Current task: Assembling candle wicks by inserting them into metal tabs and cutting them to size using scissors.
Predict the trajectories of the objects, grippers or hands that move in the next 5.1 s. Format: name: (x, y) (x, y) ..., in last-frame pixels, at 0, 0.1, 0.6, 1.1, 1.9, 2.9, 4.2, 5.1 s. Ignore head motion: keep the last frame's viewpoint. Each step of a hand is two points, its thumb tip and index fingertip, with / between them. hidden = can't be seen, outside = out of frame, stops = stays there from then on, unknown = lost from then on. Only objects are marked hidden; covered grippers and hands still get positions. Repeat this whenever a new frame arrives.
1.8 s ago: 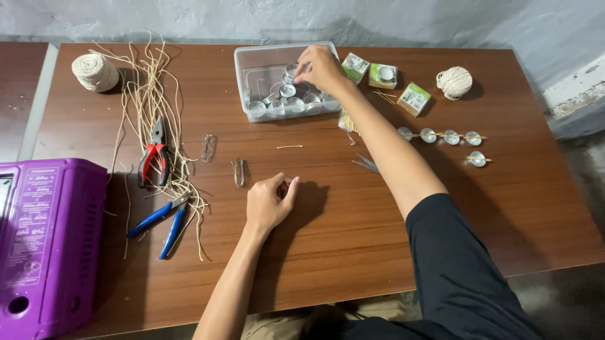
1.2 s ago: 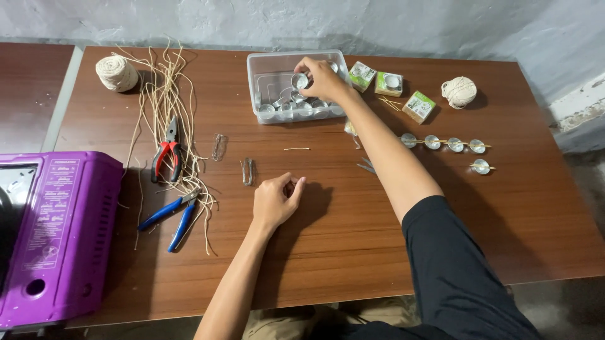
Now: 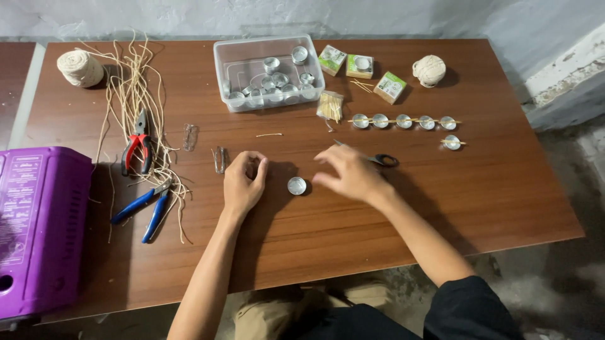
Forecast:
wooden toothpick: hidden hidden hidden hidden hidden (340, 120) (321, 152) (336, 139)
left hand: (266, 161)/(263, 158) (267, 161)/(265, 159) (262, 161)/(261, 158) (264, 162)/(263, 159) (265, 163)/(264, 159) (266, 163)/(265, 160) (324, 156)/(322, 152) (314, 154)/(312, 149)
right hand: (315, 177)/(316, 160) (340, 147)/(345, 142) (325, 105)/(334, 92) (320, 111)/(334, 104) (334, 123)/(340, 115) (344, 131)/(351, 126) (326, 170)/(332, 172) (341, 150)/(339, 145)

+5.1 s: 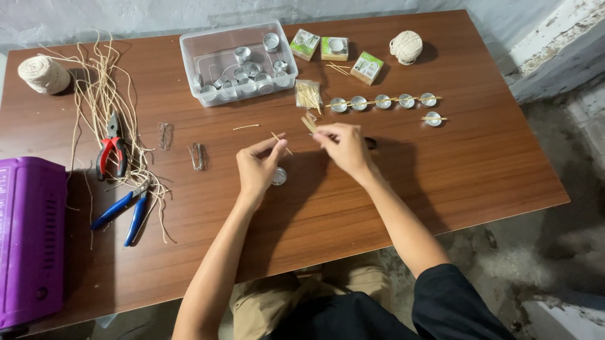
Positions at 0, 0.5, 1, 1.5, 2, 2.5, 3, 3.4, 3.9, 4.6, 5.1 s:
small bundle of thin wire: (197, 157) (197, 157) (197, 157) (197, 157) (197, 157) (197, 157) (197, 157) (197, 157) (197, 157) (202, 150) (205, 144)
wooden toothpick: (282, 143) (263, 135) (263, 134) (264, 135) (264, 135) (265, 136) (263, 135) (271, 138) (272, 137) (277, 141) (284, 149)
wooden toothpick: (310, 126) (324, 113) (315, 107) (314, 101) (310, 96) (311, 100) (311, 96) (279, 131) (274, 137) (277, 141) (284, 147)
left hand: (288, 142)/(286, 138) (266, 131)/(264, 125) (266, 131)/(267, 130) (267, 132)/(269, 133) (268, 133)/(268, 133) (269, 134)/(268, 131) (266, 132)/(266, 132) (276, 137)/(270, 131) (282, 141)/(277, 136) (243, 133)/(235, 134) (215, 146)/(207, 143)
right hand: (316, 136)/(314, 131) (331, 119)/(330, 118) (326, 113)/(327, 114) (318, 109)/(323, 111) (314, 101)/(318, 101) (315, 103)/(316, 107) (317, 101)/(319, 103) (287, 140)/(285, 136) (278, 151)/(279, 141) (283, 150)/(283, 142) (295, 151)/(293, 151)

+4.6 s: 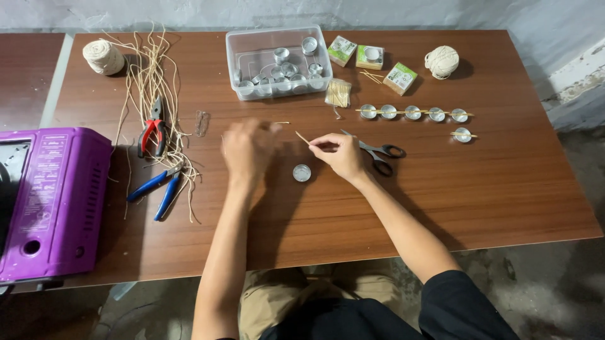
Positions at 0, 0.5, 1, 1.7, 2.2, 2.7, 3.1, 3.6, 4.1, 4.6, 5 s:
black-handled scissors: (374, 152) (374, 152) (374, 152) (374, 152) (374, 152) (383, 157) (376, 190) (355, 172) (336, 160) (333, 161) (332, 163)
small bundle of thin wire: (234, 139) (238, 135) (295, 149) (300, 143) (297, 142) (297, 142) (299, 143) (303, 144) (316, 151) (317, 154) (320, 155)
wooden toothpick: (305, 140) (310, 149) (311, 151) stops
wooden toothpick: (305, 140) (311, 147) (312, 148) stops
left hand: (275, 128)/(267, 128) (246, 138)/(239, 135) (307, 157)/(303, 146) (302, 138)/(310, 140) (294, 136)/(301, 143) (291, 134)/(301, 146) (292, 138)/(302, 145) (298, 140)/(307, 144) (314, 152)/(318, 151) stops
right hand: (311, 149)/(311, 141) (321, 152)/(319, 151) (310, 150)/(308, 143) (331, 135)/(329, 133) (365, 147)/(359, 133) (391, 178)/(391, 159) (394, 204)/(378, 185) (357, 203)/(343, 179) (325, 181)/(324, 174) (319, 181)/(327, 183) (321, 184)/(326, 188)

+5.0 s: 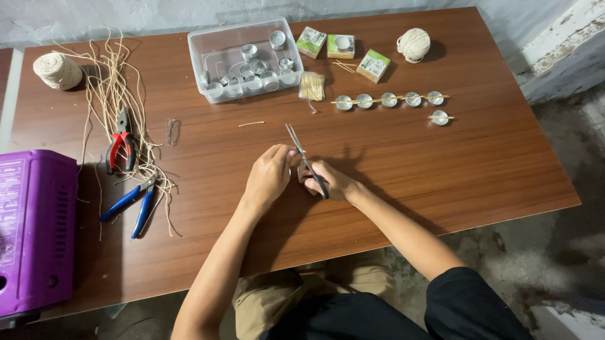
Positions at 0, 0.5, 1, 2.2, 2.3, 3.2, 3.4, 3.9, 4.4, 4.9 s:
black-handled scissors: (306, 162) (321, 153) (322, 143) (302, 149) (306, 154) (189, 174) (190, 174) (192, 180) stops
small bundle of thin wire: (297, 153) (265, 136) hidden (209, 154) stops
wooden toothpick: (289, 153) (289, 153) (289, 153) (289, 153) (289, 153) (289, 153) (287, 151) (286, 150) (287, 141) (279, 137)
wooden toothpick: (290, 149) (290, 149) (290, 149) (290, 149) (290, 149) (290, 149) (286, 150) (286, 150) (287, 141) (279, 137)
left hand: (292, 154)/(294, 153) (263, 139)/(269, 135) (233, 146)/(227, 141) (329, 181)/(309, 153) (334, 183)/(315, 156) (207, 187)/(180, 183) (212, 188)/(181, 181) (252, 153)/(244, 144) (288, 142)/(286, 135) (271, 129)/(270, 131)
right hand: (301, 182)/(307, 186) (310, 169)/(314, 164) (333, 158)/(321, 134) (308, 180)/(308, 157) (305, 187)/(304, 159) (302, 156)/(300, 144) (296, 151)/(297, 145) (297, 153)/(303, 152) (286, 145)/(288, 151) (289, 147)/(287, 142)

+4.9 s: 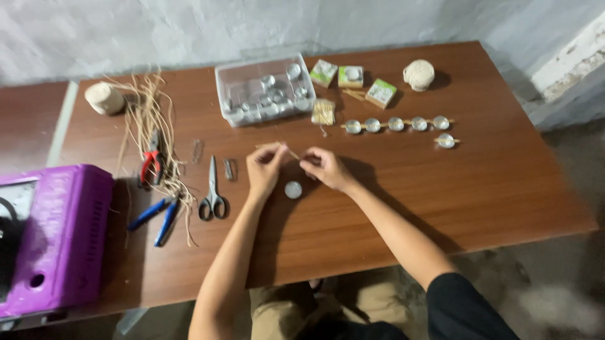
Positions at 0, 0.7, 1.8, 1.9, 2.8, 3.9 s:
wooden toothpick: (292, 154) (268, 145) (270, 145) (271, 147) (263, 147) (268, 148)
wooden toothpick: (292, 154) (268, 145) stops
left hand: (286, 147)/(285, 149) (265, 140)/(262, 135) (270, 140)/(264, 136) (272, 140)/(266, 137) (264, 141)/(259, 138) (269, 143)/(263, 138)
right hand: (301, 164)/(300, 160) (310, 156)/(305, 156) (308, 148)/(305, 152) (308, 148)/(305, 153) (295, 147)/(294, 143) (295, 142)/(302, 141)

